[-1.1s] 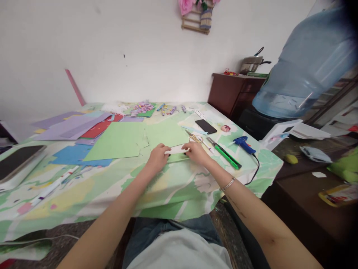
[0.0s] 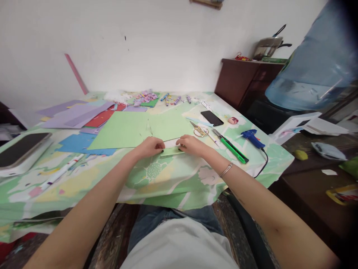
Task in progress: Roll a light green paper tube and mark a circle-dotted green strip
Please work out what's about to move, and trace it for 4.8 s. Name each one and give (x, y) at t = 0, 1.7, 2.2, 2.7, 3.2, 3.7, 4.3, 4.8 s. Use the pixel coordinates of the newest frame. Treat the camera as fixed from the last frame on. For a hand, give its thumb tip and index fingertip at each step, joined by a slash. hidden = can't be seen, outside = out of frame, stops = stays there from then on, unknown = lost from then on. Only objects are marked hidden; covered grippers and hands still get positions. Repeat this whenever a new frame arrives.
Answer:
right hand: (182, 146)/(178, 147) (187, 148)/(188, 151) (191, 148)/(191, 152) (189, 147)/(187, 151) (176, 147)/(167, 144) (181, 159)/(179, 161) (185, 159)/(181, 160) (178, 157)/(175, 158)

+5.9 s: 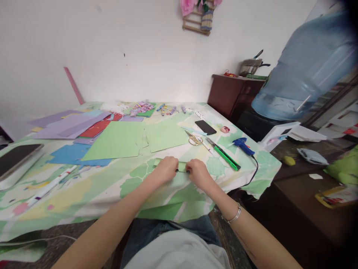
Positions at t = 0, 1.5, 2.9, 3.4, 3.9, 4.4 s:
small light green paper: (181, 166) (174, 162) (168, 161) (162, 161) (161, 164) (168, 161)
left hand: (172, 169)/(177, 172) (158, 164)/(156, 168) (151, 165)/(154, 169) (153, 166)/(156, 168) (151, 168)/(156, 170) (152, 169)/(156, 170)
right hand: (193, 171)/(187, 173) (192, 164)/(190, 166) (166, 166)/(162, 165) (169, 165)/(164, 166) (170, 166)/(164, 168) (162, 167)/(160, 167)

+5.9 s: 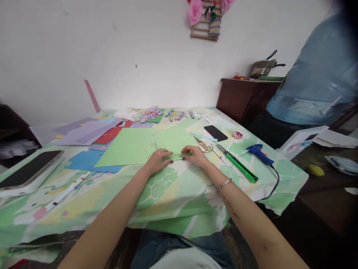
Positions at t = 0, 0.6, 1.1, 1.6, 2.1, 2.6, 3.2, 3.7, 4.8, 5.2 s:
small light green paper: (177, 156) (177, 157) (177, 157) (174, 158) (174, 157) (173, 156) (170, 146) (162, 154) (163, 154) (165, 153)
left hand: (171, 160)/(173, 154) (172, 156)/(174, 157) (172, 157)/(175, 158) (164, 159)/(169, 157) (166, 157)/(170, 157) (166, 157)/(170, 157) (164, 146)/(164, 136) (159, 142)/(162, 138) (163, 147)/(168, 142) (165, 147)/(170, 142)
right hand: (185, 158)/(182, 154) (186, 156)/(180, 155) (185, 155)/(180, 157) (185, 155)/(180, 157) (185, 155)/(179, 158) (180, 157)/(177, 160) (178, 150)/(175, 148) (165, 153)/(162, 151) (165, 158)/(166, 154) (168, 156)/(167, 153)

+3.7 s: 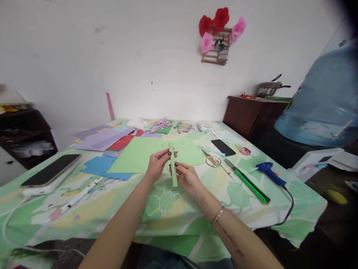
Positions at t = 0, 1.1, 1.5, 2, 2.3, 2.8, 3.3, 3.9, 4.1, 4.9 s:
small light green paper: (173, 165) (174, 165) (176, 164) (178, 164) (179, 164) (181, 161) (185, 166) (189, 174) (189, 175) (186, 174)
left hand: (171, 153)/(174, 149) (175, 158)/(179, 154) (177, 159)/(181, 154) (177, 160)/(178, 157) (179, 163)/(180, 159) (179, 164)/(180, 160) (179, 169)/(184, 168) (178, 174)/(183, 173) stops
right hand: (176, 165)/(173, 162) (175, 169)/(176, 165) (178, 167)/(177, 164) (179, 167)/(180, 163) (180, 166)/(181, 163) (184, 162)/(184, 160) (195, 166)/(193, 161) (202, 174)/(197, 174) (204, 175)/(195, 174) (193, 175)/(191, 171)

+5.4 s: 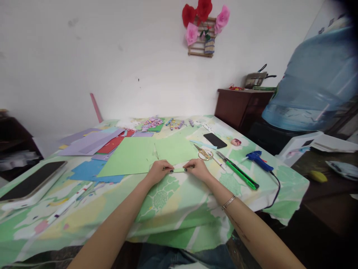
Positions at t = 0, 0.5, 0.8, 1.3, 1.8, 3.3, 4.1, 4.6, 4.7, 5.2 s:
small light green paper: (178, 170) (178, 170) (176, 170) (171, 171) (173, 170) (175, 170) (178, 168) stops
left hand: (171, 170)/(174, 169) (170, 170)/(174, 170) (170, 170)/(174, 171) (158, 172)/(161, 171) (165, 171)/(172, 170) (171, 171)/(172, 171) (174, 169)/(175, 171) (171, 168)/(173, 168) stops
right hand: (187, 169)/(183, 168) (184, 168)/(181, 172) (181, 169)/(177, 173) (182, 169)/(178, 173) (183, 169)/(178, 172) (182, 171)/(179, 172) (182, 170)/(178, 167) (185, 167)/(181, 166) stops

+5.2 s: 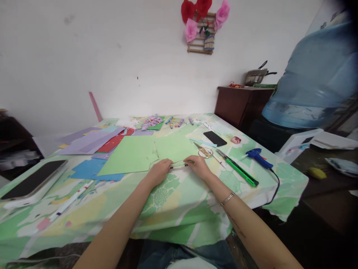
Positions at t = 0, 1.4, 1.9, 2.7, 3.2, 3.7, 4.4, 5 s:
small light green paper: (178, 165) (177, 161) (178, 158) (175, 152) (170, 153) (172, 155) (174, 156) (175, 156)
left hand: (170, 166)/(172, 167) (163, 163)/(168, 163) (162, 161)/(168, 158) (173, 162)/(177, 164) (170, 159)/(172, 155) (170, 159)/(173, 155) (173, 160)/(174, 159) (176, 160)/(177, 158)
right hand: (187, 163)/(183, 163) (191, 161)/(187, 158) (194, 156)/(191, 154) (176, 148)/(175, 138) (170, 149)/(173, 133) (171, 148)/(167, 144) (172, 147)/(169, 142) (174, 146)/(170, 144)

